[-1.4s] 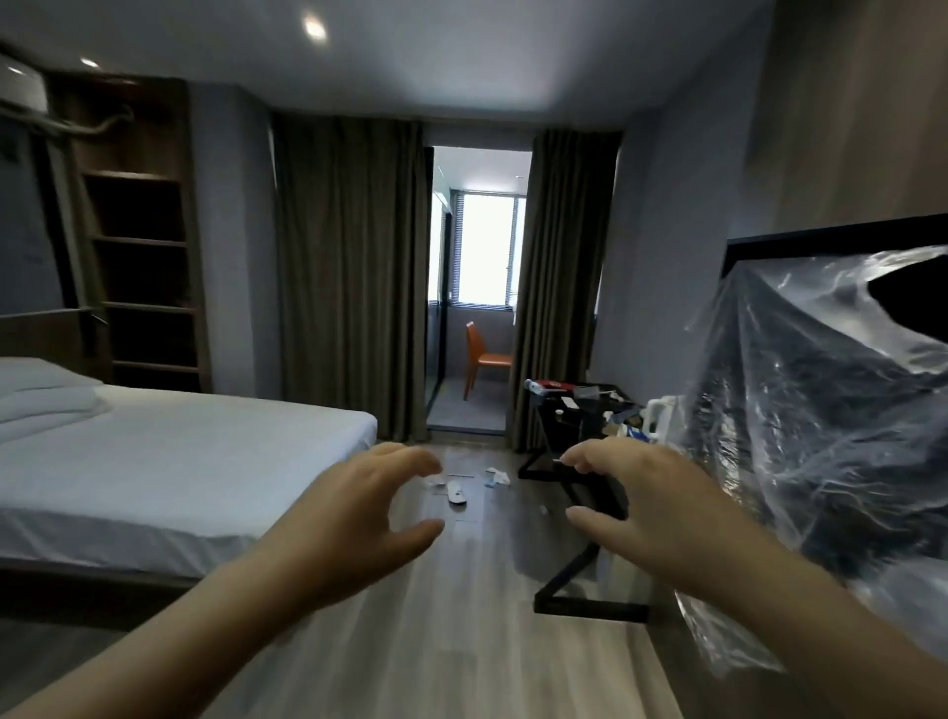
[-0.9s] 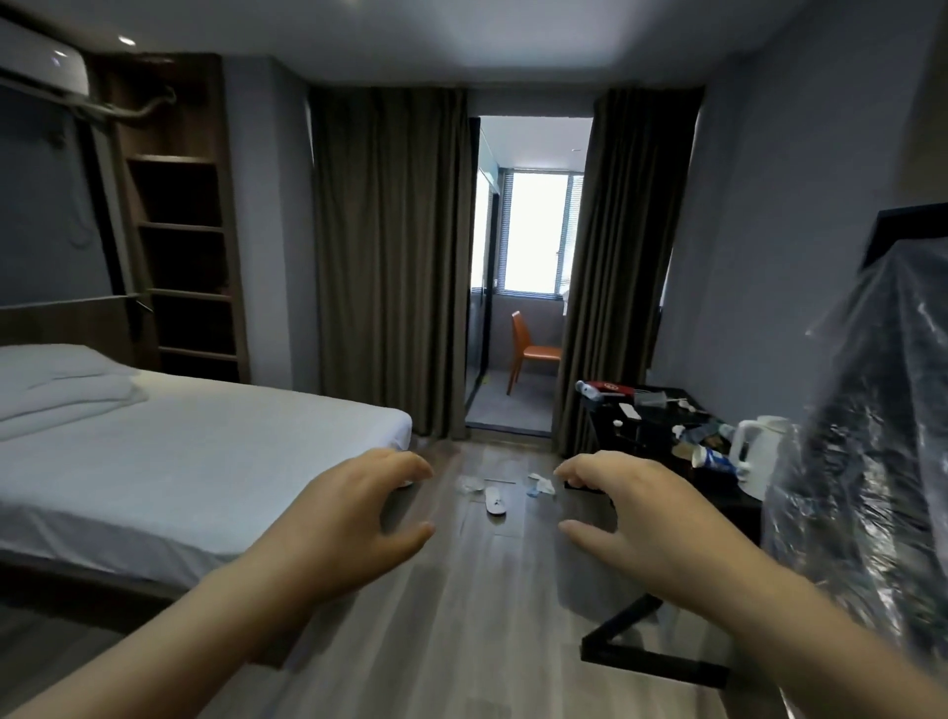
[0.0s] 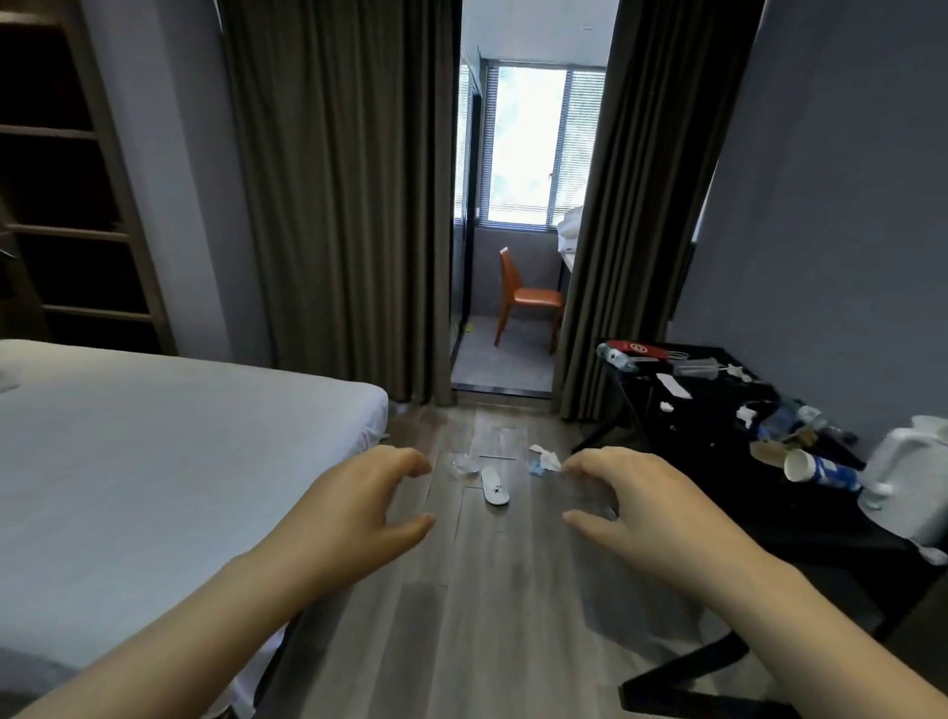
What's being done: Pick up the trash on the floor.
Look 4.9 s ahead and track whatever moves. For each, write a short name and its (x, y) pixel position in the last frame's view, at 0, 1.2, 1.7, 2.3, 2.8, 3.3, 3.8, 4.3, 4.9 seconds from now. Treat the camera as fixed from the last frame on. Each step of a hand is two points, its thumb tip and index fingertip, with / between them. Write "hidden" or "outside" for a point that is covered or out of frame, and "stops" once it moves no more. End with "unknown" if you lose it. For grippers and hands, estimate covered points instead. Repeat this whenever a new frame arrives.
left hand: (438, 516)/(439, 465) (446, 349)/(445, 340) (460, 332)/(455, 328) (432, 342)/(429, 342) (426, 385)/(420, 384) (415, 443)/(408, 440) (399, 460)/(386, 451) (398, 465)/(382, 457) (400, 463)/(383, 460)
right hand: (560, 513)/(552, 468) (482, 350)/(482, 344) (489, 330)/(486, 327) (454, 334)/(453, 334) (440, 374)/(438, 373) (424, 434)/(421, 432) (415, 448)/(412, 446) (412, 448)/(410, 444) (387, 443)/(381, 432)

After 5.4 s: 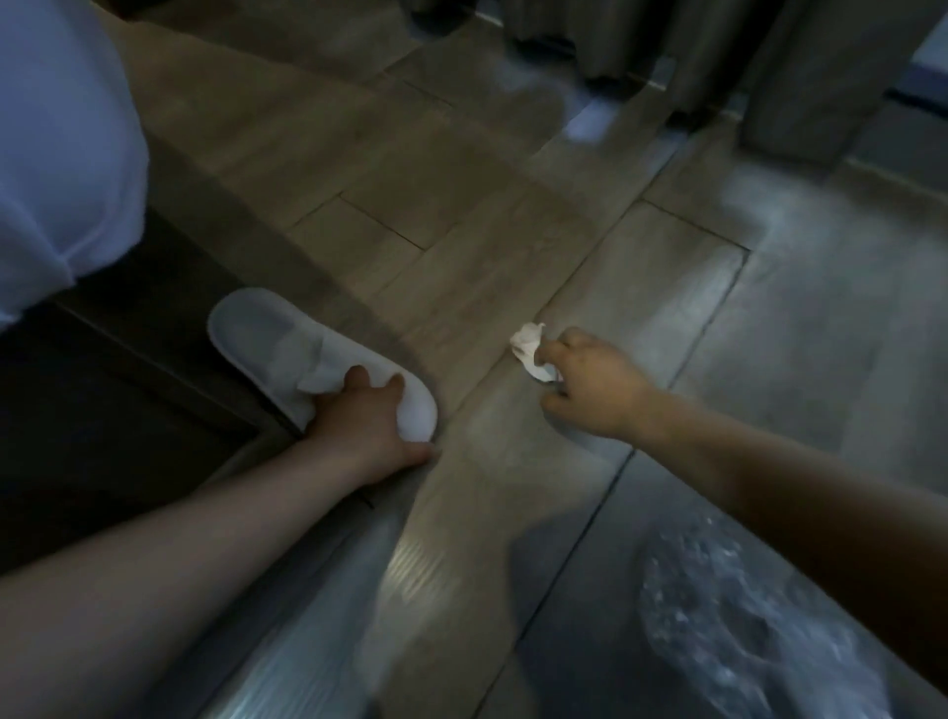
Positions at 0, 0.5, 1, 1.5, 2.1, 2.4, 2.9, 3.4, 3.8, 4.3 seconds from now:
white slipper with black logo: (321, 371) (524, 491) (535, 505) (564, 527) (562, 525) (562, 526) (561, 526) (539, 535) (516, 538) (499, 537)
small crumpled white tissue: (532, 351) (680, 504) (680, 504) (680, 504) (680, 504) (680, 504) (680, 504) (680, 504) (680, 504) (638, 466)
crumpled clear plastic shower cap: (755, 626) (755, 626) (755, 626) (755, 626) (755, 626) (755, 626) (755, 626) (728, 531) (669, 426) (610, 422)
white drinking straw: outside outside outside outside (946, 634) outside (828, 586) (818, 499) (776, 386) (647, 422)
left hand: (445, 453)/(398, 368) (571, 659)/(575, 519) (588, 590)/(546, 448) (581, 638)/(577, 487) (578, 637)/(574, 486) (578, 637)/(574, 486) (576, 635)/(573, 485) (549, 648)/(555, 495) (520, 654)/(533, 496) (507, 655)/(520, 496)
right hand: (544, 392)/(539, 353) (691, 555)/(691, 502) (701, 668)/(745, 530) (822, 588)/(936, 519) (917, 623)/(916, 582) outside (729, 651)/(808, 517) (766, 505)/(780, 465) (712, 405)/(733, 376) (610, 465)/(628, 426)

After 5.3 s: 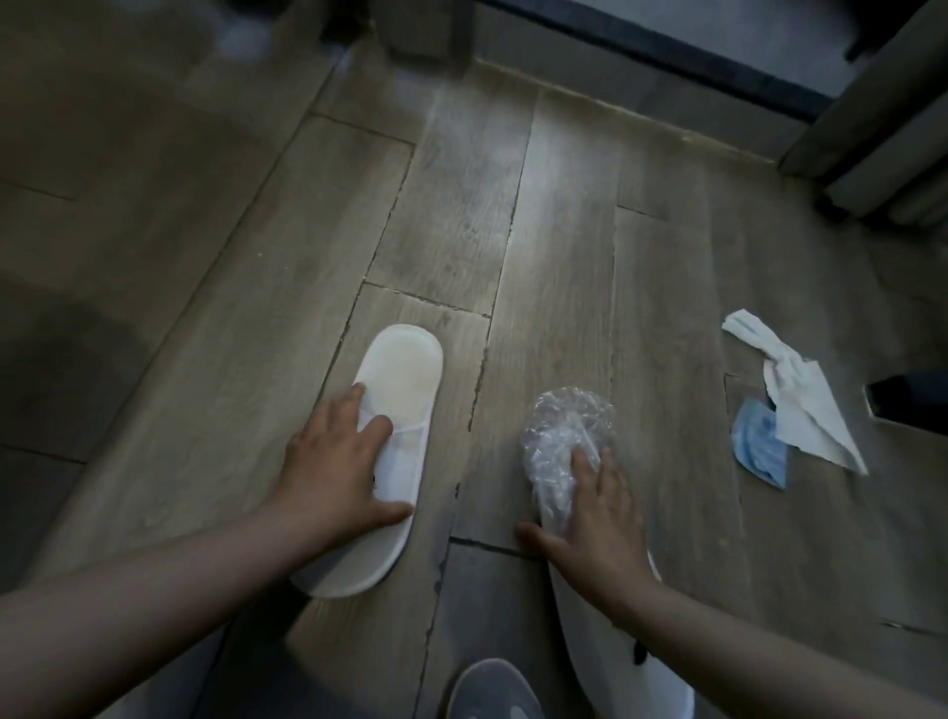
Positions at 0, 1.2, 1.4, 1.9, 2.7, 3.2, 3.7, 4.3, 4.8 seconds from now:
white slipper with black logo: (381, 455) (362, 432) (349, 407) hidden hidden hidden hidden hidden hidden
white slipper with black logo: (610, 608) (600, 579) (683, 612) hidden hidden hidden hidden hidden hidden
small crumpled white tissue: hidden (542, 450) (592, 437) hidden hidden hidden hidden hidden hidden
crumpled clear plastic shower cap: (566, 448) (546, 398) (604, 361) hidden hidden hidden hidden hidden hidden
white drinking straw: (588, 449) (564, 410) (633, 378) hidden hidden hidden hidden hidden hidden
left hand: (419, 509)/(393, 432) (400, 504)/(371, 416) (406, 463)/(362, 390) unknown
right hand: (521, 520)/(581, 438) (514, 462)/(549, 424) (561, 441)/(589, 423) unknown

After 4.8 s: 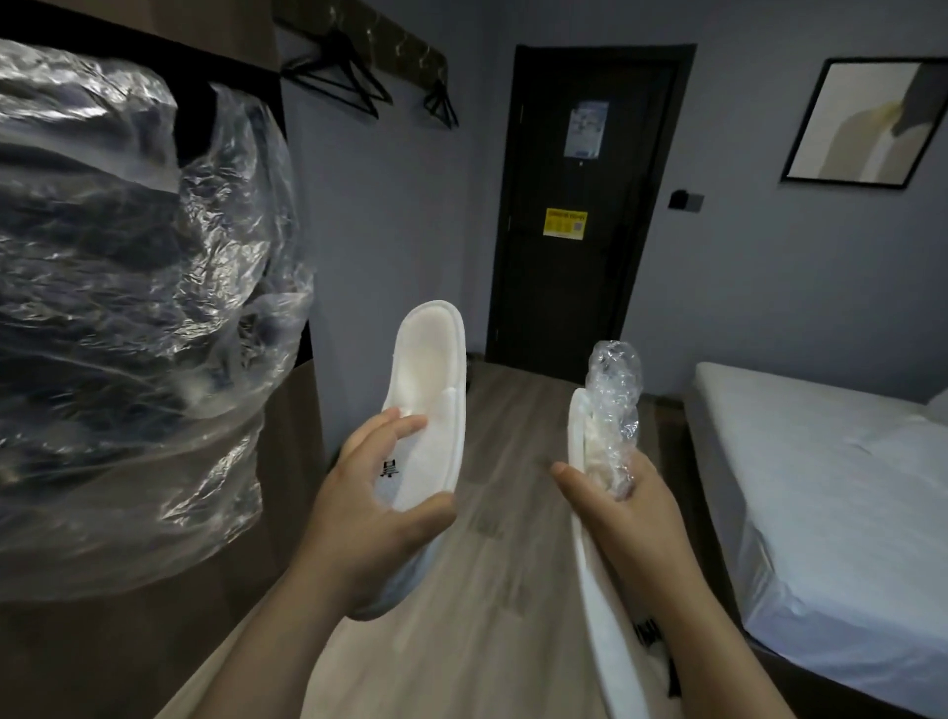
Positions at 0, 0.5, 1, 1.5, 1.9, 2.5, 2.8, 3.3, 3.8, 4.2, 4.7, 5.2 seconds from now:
white slipper with black logo: (416, 454) (446, 326) (418, 286) (426, 271) (449, 259) (437, 250) (435, 252) (442, 264) (440, 296) (436, 330) (433, 363) (431, 367)
white slipper with black logo: (613, 578) (549, 357) (492, 300) (481, 274) (499, 262) (473, 250) (467, 250) (479, 259) (479, 278) (476, 304) (473, 333) (467, 344)
small crumpled white tissue: (604, 458) (553, 325) (501, 284) (491, 270) (504, 259) hidden hidden hidden hidden hidden hidden hidden
crumpled clear plastic shower cap: (612, 414) (554, 292) (496, 259) (485, 246) (501, 237) (473, 233) (466, 234) (475, 245) (472, 265) (470, 293) (466, 323) (460, 333)
left hand: (444, 509)/(437, 417) (461, 349)/(456, 311) (428, 299)/(426, 275) (432, 281)/(432, 262) (455, 266)/(452, 254) (443, 255)/(440, 248) (440, 255)/(437, 251) (449, 268)/(443, 262) (449, 297)/(440, 299) (446, 327)/(436, 337) (442, 363)/(432, 366) (436, 368)/(430, 369)
right hand: (557, 471)/(577, 464) (530, 328)/(544, 324) (484, 287)/(494, 285) (477, 269)/(487, 276) (493, 259)/(498, 266) (468, 254)/(474, 256) (462, 257)/(469, 255) (470, 263)/(475, 268) (469, 285)/(474, 290) (466, 313)/(474, 317) (463, 342)/(472, 346) (457, 352)/(466, 355)

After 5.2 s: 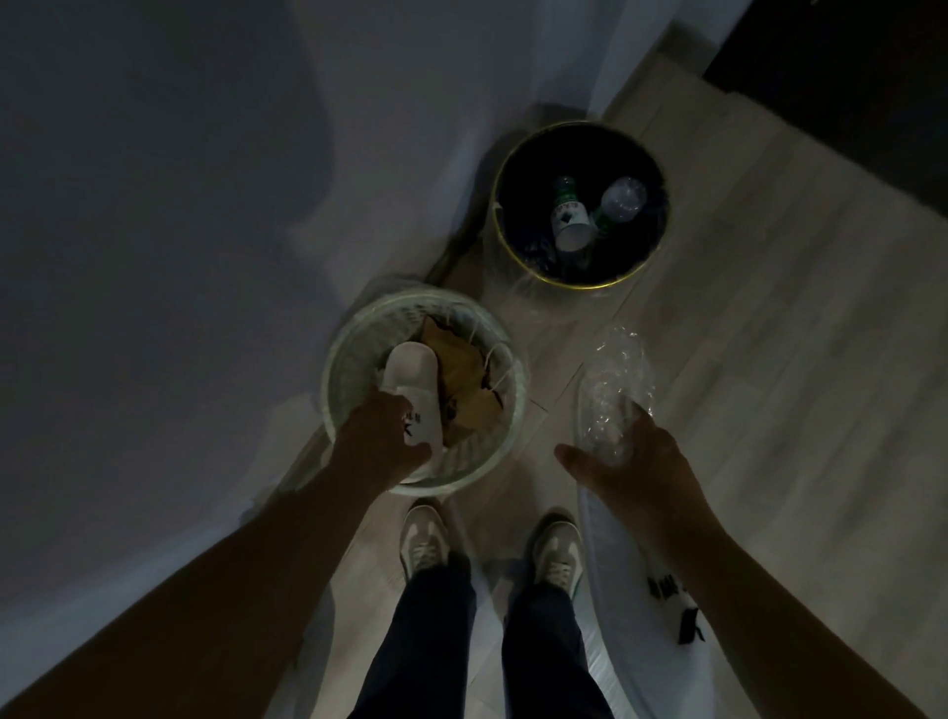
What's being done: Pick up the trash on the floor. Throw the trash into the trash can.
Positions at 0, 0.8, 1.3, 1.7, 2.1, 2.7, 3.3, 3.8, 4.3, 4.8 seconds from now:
white slipper with black logo: (637, 563) (407, 457) (393, 429) (387, 427) (387, 427) hidden hidden hidden hidden hidden
crumpled clear plastic shower cap: (615, 390) (387, 346) (396, 368) (389, 391) (389, 391) hidden hidden hidden hidden hidden
left hand: (431, 445)/(408, 402) (324, 462)/(322, 437) (326, 453)/(324, 432) (342, 443)/(335, 417) (312, 413)/(315, 370) unknown
right hand: (553, 449)/(615, 390) (388, 383)/(427, 360) (412, 414)/(453, 363) (448, 414)/(455, 385) (441, 379)/(444, 348) unknown

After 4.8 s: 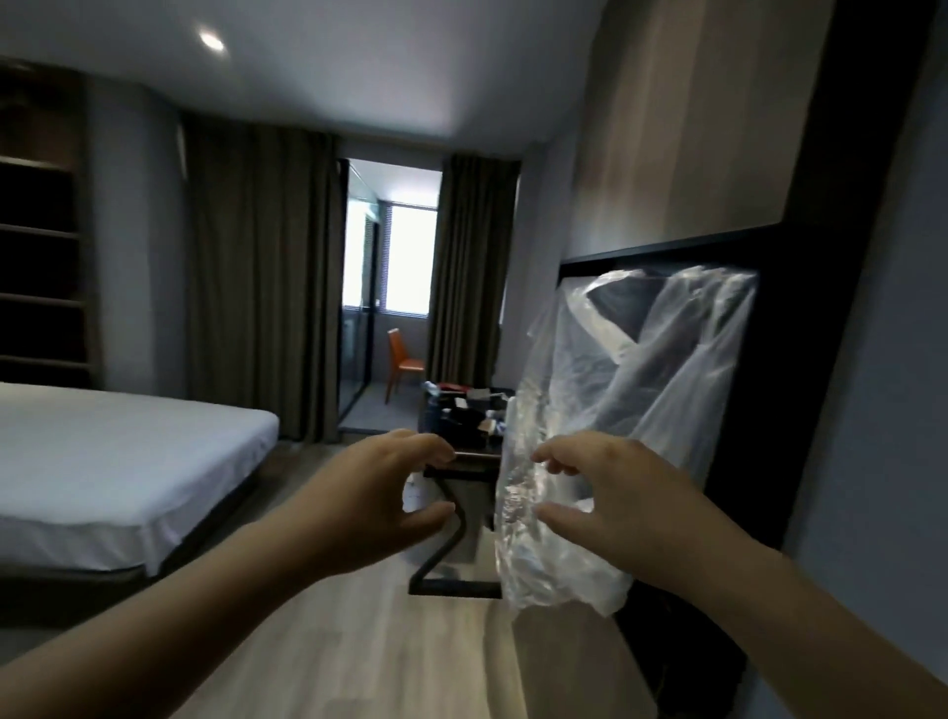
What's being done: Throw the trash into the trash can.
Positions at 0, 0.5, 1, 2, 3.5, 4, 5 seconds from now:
left hand: (459, 510)/(468, 451) (240, 424)/(253, 389) (245, 400)/(255, 379) (263, 370)/(272, 363) (349, 369)/(353, 370) (376, 372)/(379, 372) (390, 434)/(391, 435)
right hand: (522, 502)/(515, 447) (297, 418)/(304, 388) (287, 395)/(292, 377) (278, 379)/(288, 373) (359, 378)/(365, 379) (387, 379)/(391, 381) (399, 440)/(402, 442)

